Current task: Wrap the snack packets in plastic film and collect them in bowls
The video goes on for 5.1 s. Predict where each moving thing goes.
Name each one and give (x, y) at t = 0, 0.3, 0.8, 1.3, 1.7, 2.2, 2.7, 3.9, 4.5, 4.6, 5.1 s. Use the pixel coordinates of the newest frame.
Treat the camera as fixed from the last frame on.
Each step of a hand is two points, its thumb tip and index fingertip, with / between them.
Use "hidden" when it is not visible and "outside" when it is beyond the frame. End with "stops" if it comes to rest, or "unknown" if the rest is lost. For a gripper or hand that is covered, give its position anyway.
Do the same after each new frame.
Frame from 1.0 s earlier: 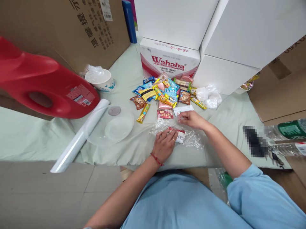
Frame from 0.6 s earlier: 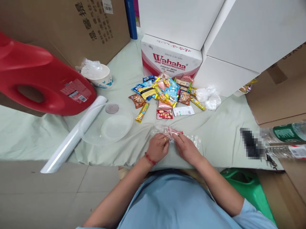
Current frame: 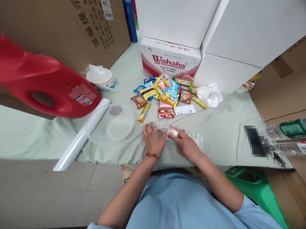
red and white snack packet: (175, 132) (176, 130) (177, 132) (172, 133) (163, 135) (173, 131) (170, 139) (194, 134) (235, 108) stops
sheet of clear plastic film: (179, 135) (188, 136) (186, 137) (174, 132) (163, 135) (173, 131) (170, 139) (194, 134) (235, 108) stops
clear plastic bowl: (114, 125) (114, 125) (114, 125) (114, 125) (114, 125) (114, 129) (169, 146) (196, 135) (236, 104) stops
crumpled whitish plastic piece: (212, 102) (212, 102) (212, 102) (212, 102) (212, 102) (212, 102) (212, 102) (212, 102) (212, 102) (212, 102) (205, 121)
left hand: (165, 131)/(161, 130) (182, 141)/(184, 137) (179, 147)/(184, 138) (179, 149)/(182, 140) (167, 157)/(173, 146) (122, 142)/(120, 135) (164, 162)/(168, 161) (147, 145)/(148, 141) (147, 146)/(149, 141) (147, 146)/(149, 141) (153, 149)/(155, 148)
right hand: (178, 141)/(168, 136) (176, 146)/(171, 135) (196, 137)/(195, 133) (175, 130)/(175, 131) (158, 139)/(163, 136) (177, 135)/(172, 129) (173, 133)/(165, 130) (207, 133)/(205, 132) (222, 116)/(223, 119) (215, 113)/(215, 113) (207, 120)/(207, 122)

